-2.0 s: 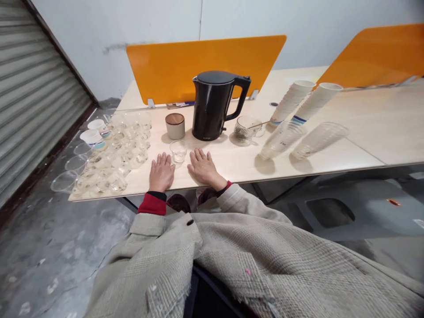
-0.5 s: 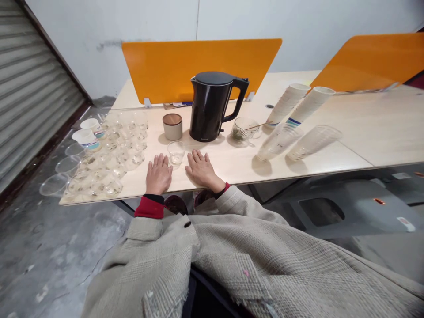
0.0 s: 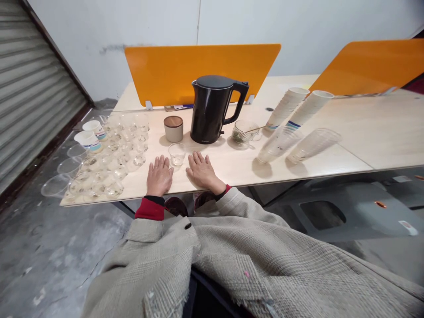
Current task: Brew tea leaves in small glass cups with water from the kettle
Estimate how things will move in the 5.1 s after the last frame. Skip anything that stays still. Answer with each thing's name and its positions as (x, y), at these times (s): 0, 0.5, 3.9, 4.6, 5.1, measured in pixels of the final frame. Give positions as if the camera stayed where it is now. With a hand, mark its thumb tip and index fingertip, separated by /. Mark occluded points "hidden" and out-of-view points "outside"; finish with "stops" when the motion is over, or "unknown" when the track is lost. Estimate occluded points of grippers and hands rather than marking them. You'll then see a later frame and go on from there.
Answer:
long gold spoon: (252, 130) (252, 130) (247, 115) (253, 128) (263, 115)

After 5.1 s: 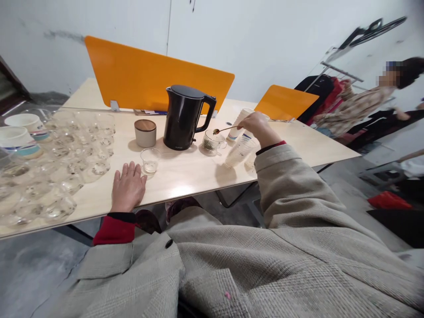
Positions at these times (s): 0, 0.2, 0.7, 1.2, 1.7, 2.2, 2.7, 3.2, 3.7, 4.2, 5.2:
long gold spoon: (227, 128) (219, 123) (161, 153) (158, 154) (170, 141) (226, 129) (221, 135) (215, 142) stops
right hand: (237, 127)/(242, 126) (234, 122)/(231, 124) (173, 144)/(171, 150) (165, 147)/(166, 155) (184, 134)/(181, 141) (236, 125)/(236, 128) unknown

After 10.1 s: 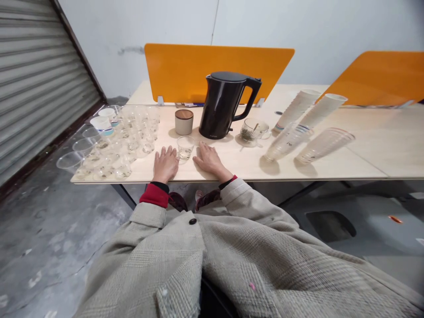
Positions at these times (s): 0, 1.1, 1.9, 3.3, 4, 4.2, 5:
small clear cup: (185, 148) (152, 159) (147, 160) stops
small clear cup: hidden hidden hidden hidden (304, 126) (308, 121) (195, 141)
left hand: (177, 157)/(175, 149) (185, 187)/(186, 176) (186, 187)/(186, 179) (183, 182)/(187, 165) stops
right hand: (194, 157)/(199, 143) (149, 162)/(154, 145) (149, 165)/(154, 154) (346, 132)/(338, 130) (303, 131)/(299, 133) (311, 123)/(305, 127) (197, 144)/(196, 149)

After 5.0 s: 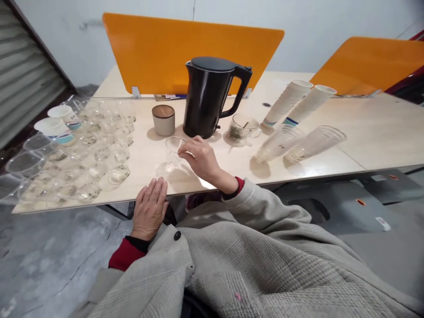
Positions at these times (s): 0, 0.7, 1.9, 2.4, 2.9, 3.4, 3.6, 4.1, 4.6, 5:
small clear cup: (176, 150) (167, 148) stops
beige ceramic tea canister: (164, 122) (164, 122) (163, 115) (178, 154) (169, 178) (164, 177) (166, 175) (170, 173) stops
round wooden lid: (163, 111) (163, 111) (163, 102) (186, 139) (169, 169) (165, 168) (167, 163) (208, 162) (213, 159) (213, 159)
left hand: (165, 198)/(168, 180) (166, 199)/(167, 180) (167, 199)/(168, 185) (174, 205)/(158, 180) (179, 190)/(154, 163) (178, 183)/(158, 160) (179, 183)/(157, 161) stops
right hand: (180, 151)/(178, 158) (169, 151)/(167, 156) (157, 111)/(165, 92) (176, 159)/(182, 122) (164, 184)/(167, 151) (154, 179)/(164, 151) (157, 172)/(165, 148) (200, 164)/(210, 147) (240, 127)/(249, 119) (248, 122)/(242, 124)

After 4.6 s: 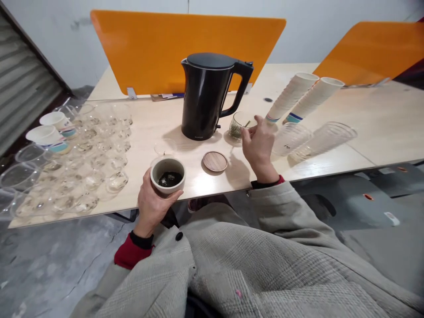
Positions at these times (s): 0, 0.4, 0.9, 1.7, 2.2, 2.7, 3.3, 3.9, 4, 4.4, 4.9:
long gold spoon: (246, 125) (243, 127) (264, 128) (178, 166) (179, 166) (186, 156) (183, 160) (193, 135) (189, 130) (179, 140) (209, 125)
right hand: (241, 128)/(250, 118) (249, 121)/(243, 124) (307, 128)/(289, 127) (194, 169)/(182, 169) (192, 162)/(182, 165) (204, 148)/(198, 151) (198, 154)/(191, 157) (219, 132)/(212, 133) (210, 137)/(201, 135) (198, 143)/(189, 143) (238, 130)/(228, 126)

